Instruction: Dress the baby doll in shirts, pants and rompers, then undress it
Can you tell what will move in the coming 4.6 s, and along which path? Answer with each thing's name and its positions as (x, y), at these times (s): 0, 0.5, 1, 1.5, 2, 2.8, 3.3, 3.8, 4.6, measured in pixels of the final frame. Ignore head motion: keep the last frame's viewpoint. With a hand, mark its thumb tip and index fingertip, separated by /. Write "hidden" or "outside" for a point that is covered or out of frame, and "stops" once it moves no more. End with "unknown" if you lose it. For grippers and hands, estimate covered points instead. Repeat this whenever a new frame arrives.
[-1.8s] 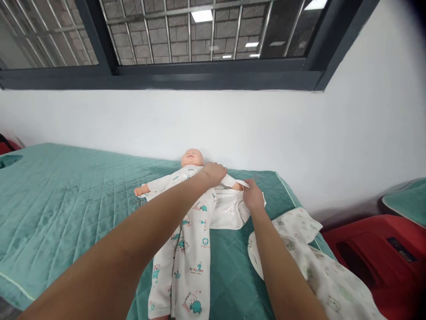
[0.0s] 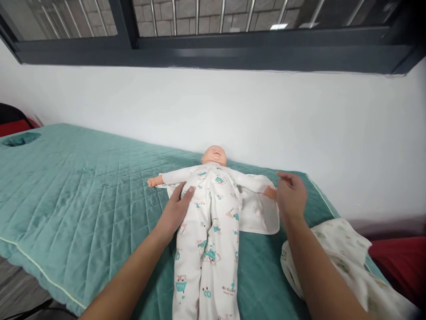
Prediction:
white pants with teal print: (210, 240) (210, 240) (212, 232) (211, 235) (211, 241) (210, 256) (210, 265) stops
left hand: (193, 185)/(189, 180) (204, 174)/(200, 171) (216, 172)/(214, 163) (213, 177)/(212, 177) (216, 180)/(207, 189) (190, 206)/(185, 215) (196, 213)/(190, 212) (195, 213)/(190, 212) (200, 208)/(196, 208)
right hand: (278, 181)/(277, 174) (239, 179)/(238, 181) (225, 186)/(231, 170) (221, 190)/(229, 173) (222, 193)/(228, 196) (229, 197)/(229, 203) (236, 206)/(233, 213) (238, 221)/(236, 226) (230, 220)/(237, 217)

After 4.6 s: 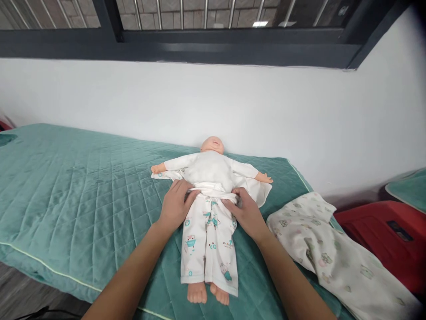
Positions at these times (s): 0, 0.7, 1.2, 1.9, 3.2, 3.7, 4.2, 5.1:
white pants with teal print: (210, 238) (208, 232) (209, 232) (211, 235) (208, 244) (205, 244) (206, 300) (227, 292)
left hand: (197, 190)/(194, 192) (193, 185)/(189, 198) (197, 217)/(191, 200) (195, 245)/(190, 246) (199, 282)/(195, 262) (195, 278)/(185, 259) unknown
right hand: (224, 199)/(230, 197) (221, 202)/(229, 204) (229, 214)/(234, 219) (229, 231)/(228, 222) (220, 288)/(228, 277) (223, 279)/(223, 270) unknown

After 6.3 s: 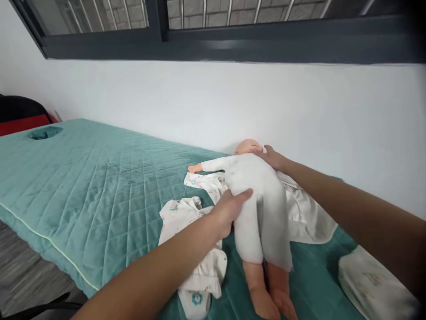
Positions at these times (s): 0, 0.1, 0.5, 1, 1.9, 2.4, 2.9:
baby doll: (254, 178) (252, 176) (184, 157) (153, 156) (157, 170) stops
white pants with teal print: (193, 253) (193, 253) (193, 253) (193, 253) (260, 278) outside outside
white shirt with teal print: (303, 213) (303, 213) (303, 213) (303, 213) (221, 205) (272, 268) outside
left hand: (255, 187)/(251, 187) (251, 183)/(249, 184) (180, 161)/(188, 172) (140, 162)/(143, 166) (239, 254)/(258, 251) unknown
right hand: (252, 148)/(265, 147) (248, 146)/(255, 151) unknown

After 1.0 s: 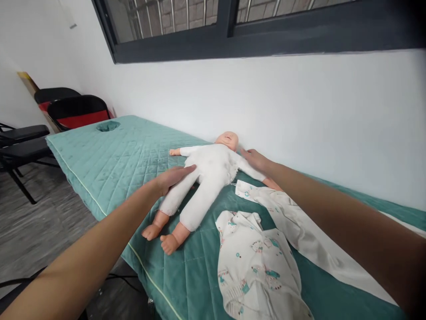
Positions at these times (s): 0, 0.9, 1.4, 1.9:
baby doll: (213, 164) (230, 185) stops
white pants with teal print: (256, 267) outside hidden outside
white shirt with teal print: (306, 231) (306, 244) outside outside
left hand: (195, 167)/(193, 170) outside unknown
right hand: (241, 148)/(245, 158) outside unknown

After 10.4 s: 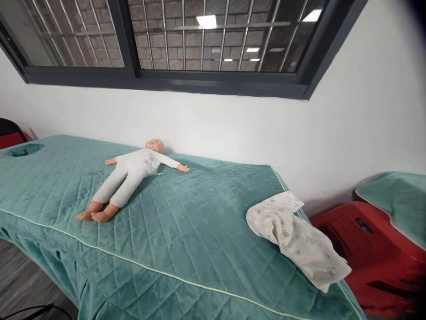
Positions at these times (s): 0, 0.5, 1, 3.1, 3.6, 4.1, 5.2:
cream shirt with pale green print: (294, 236) (294, 236) (269, 223) (194, 213) (229, 224) (215, 248) (211, 234)
cream pants with pale green print: hidden hidden hidden hidden (215, 197) (212, 220) hidden

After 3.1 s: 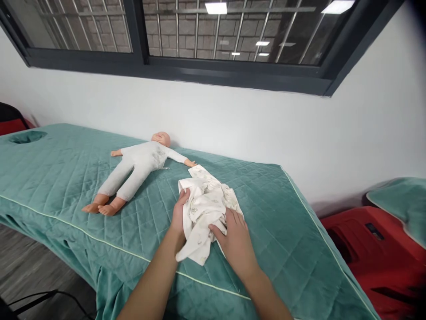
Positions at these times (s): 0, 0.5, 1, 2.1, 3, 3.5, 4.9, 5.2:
cream shirt with pale green print: (205, 212) (244, 225) (227, 248) (221, 234) (224, 235) (223, 235) (247, 230) (237, 190)
cream pants with pale green print: hidden (227, 195) (224, 219) hidden (321, 229) (305, 222) (369, 269) (369, 269)
right hand: (214, 221)/(219, 207) (292, 236)/(283, 224) (236, 223)/(242, 198) unknown

